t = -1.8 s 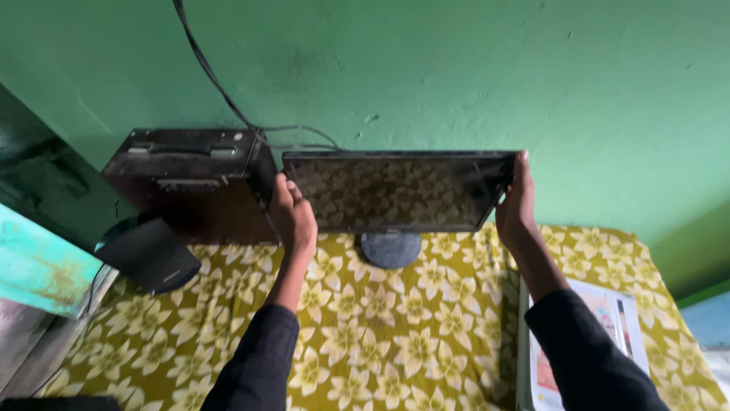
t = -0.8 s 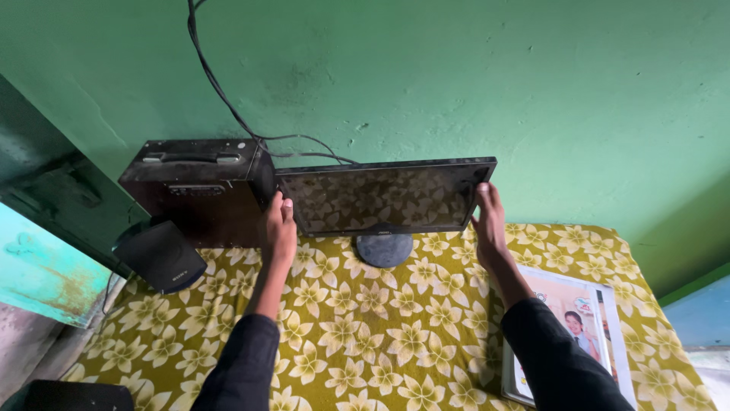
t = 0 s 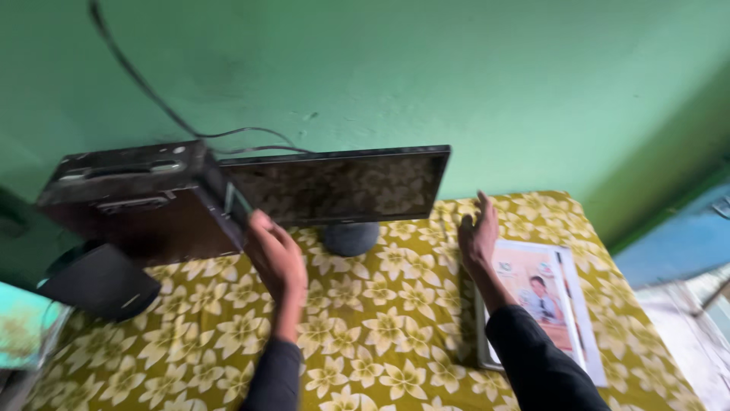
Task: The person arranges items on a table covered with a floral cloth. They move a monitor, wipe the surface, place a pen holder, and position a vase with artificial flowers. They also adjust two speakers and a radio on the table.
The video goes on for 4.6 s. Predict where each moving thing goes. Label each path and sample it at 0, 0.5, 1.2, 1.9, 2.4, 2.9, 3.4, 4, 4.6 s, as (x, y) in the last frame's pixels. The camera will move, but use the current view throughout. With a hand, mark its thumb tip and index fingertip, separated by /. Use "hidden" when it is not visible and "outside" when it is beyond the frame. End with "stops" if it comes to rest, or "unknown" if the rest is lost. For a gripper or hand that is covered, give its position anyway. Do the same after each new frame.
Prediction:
stack of notebooks with peach cover: (534, 306) (537, 318) (469, 303) (306, 382) (272, 393) stops
left hand: (276, 230)/(263, 218) (501, 295)/(491, 309) (443, 290)/(435, 297) (308, 368)/(294, 361) (498, 237)/(492, 218) (516, 223)/(497, 206) (508, 219)/(492, 202) (507, 223)/(493, 206) (510, 257)/(496, 233)
right hand: (469, 217)/(482, 192) (588, 310)/(607, 327) (543, 299)/(531, 300) (416, 384)/(408, 386) (514, 235)/(512, 216) (566, 234)/(563, 223) (611, 234)/(614, 228) (566, 245)/(570, 218) (607, 273)/(620, 254)

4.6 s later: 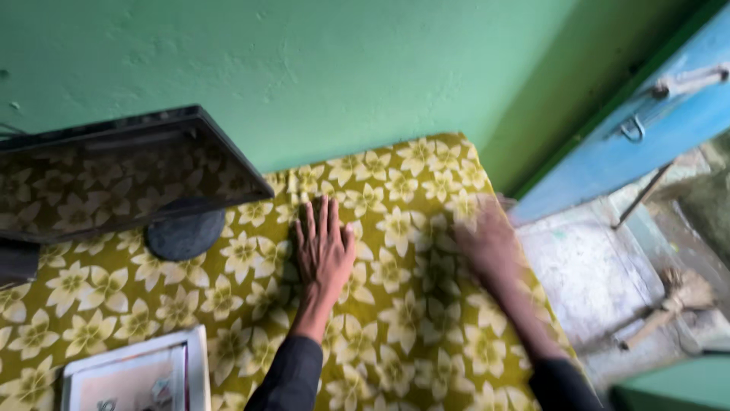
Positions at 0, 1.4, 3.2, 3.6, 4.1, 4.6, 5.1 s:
left hand: (346, 223)/(329, 194) (338, 317)/(318, 288) outside outside outside outside outside
right hand: (458, 227)/(474, 201) (437, 305)/(445, 291) outside outside outside outside outside

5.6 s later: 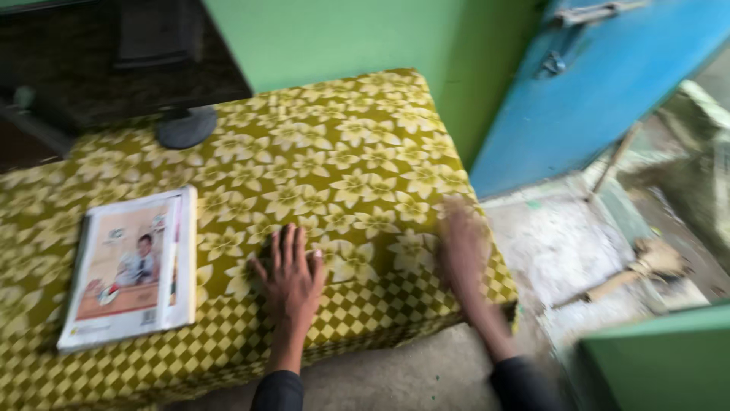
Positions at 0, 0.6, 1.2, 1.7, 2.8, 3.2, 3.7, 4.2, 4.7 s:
left hand: (319, 255)/(300, 229) (309, 254)/(292, 229) (307, 239)/(290, 221) (319, 180)/(299, 161) (319, 92)/(310, 77) (318, 96)/(306, 81) (311, 95)/(298, 81) (285, 182)/(276, 159) (250, 259)/(242, 231)
right hand: (441, 242)/(446, 225) (409, 243)/(430, 210) (421, 196)/(429, 177) (353, 190)/(345, 167) (341, 95)/(338, 78) (349, 82)/(348, 62) (395, 86)/(401, 63) (420, 179)/(425, 161) (267, 262)/(271, 228)

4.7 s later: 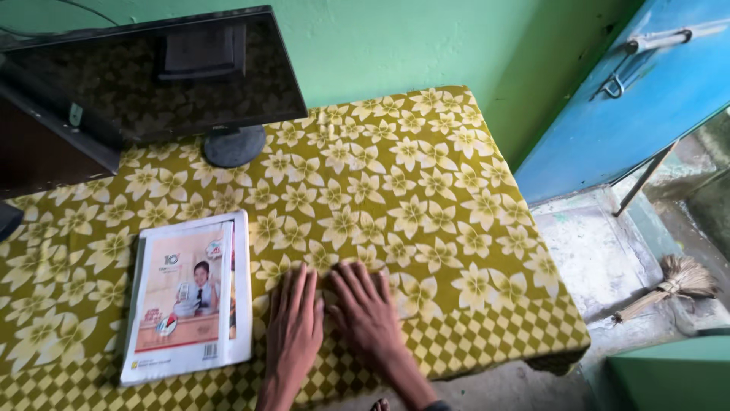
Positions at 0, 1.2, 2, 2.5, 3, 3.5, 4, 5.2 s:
left hand: (320, 306)/(311, 274) (309, 376)/(305, 342) (304, 370)/(301, 341) (344, 271)/(336, 248) (351, 252)/(342, 224) (344, 249)/(338, 223) (277, 262)/(264, 239) (144, 273)/(150, 302)
right hand: (336, 309)/(341, 272) (409, 395)/(408, 356) (314, 347)/(322, 309) (411, 281)/(413, 243) (451, 240)/(467, 224) (522, 233)/(535, 222) (323, 243)/(327, 223) (211, 275)/(250, 272)

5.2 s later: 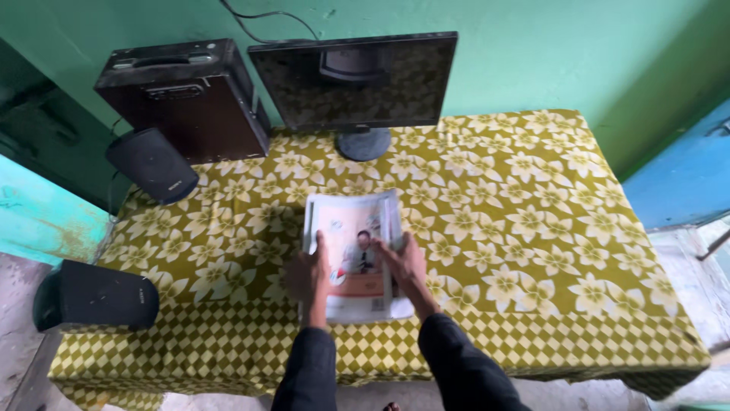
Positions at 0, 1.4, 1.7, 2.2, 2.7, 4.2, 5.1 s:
stack of notebooks with peach cover: (356, 256) (622, 254) stops
orange pen holder with pens: hidden outside outside outside outside (600, 119) (555, 139)
left hand: (325, 232)/(314, 259) (684, 226)/(689, 209) outside outside outside (597, 133)/(606, 101) (548, 205)/(536, 179)
right hand: (376, 243)/(399, 246) outside outside outside outside (678, 121)/(689, 104) (634, 207)/(638, 199)

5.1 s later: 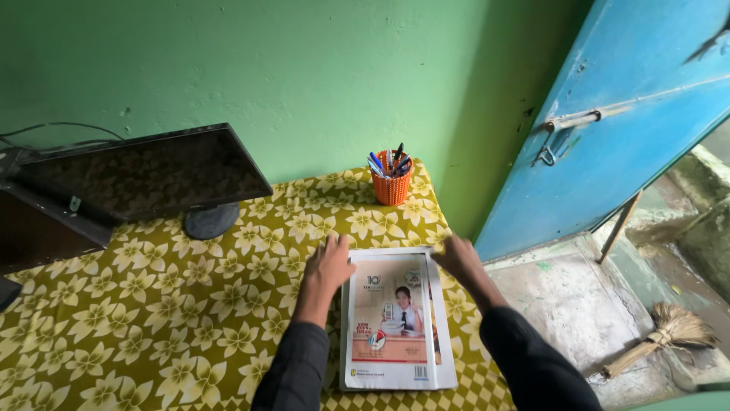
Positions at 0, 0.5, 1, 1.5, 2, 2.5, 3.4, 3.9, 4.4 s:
stack of notebooks with peach cover: (395, 317) (406, 322) (401, 322) (408, 321) (412, 339) (412, 339) (412, 339) hidden hidden
left hand: (349, 268)/(339, 242) (374, 284)/(343, 277) (368, 308)/(349, 290) (376, 309)/(367, 278) (395, 306)/(404, 265) (539, 358)/(560, 314) outside outside unknown
right hand: (429, 256)/(436, 246) (428, 283)/(443, 297) (422, 299)/(427, 279) (422, 302)/(418, 275) (479, 304)/(474, 288) (674, 391)/(668, 368) outside unknown

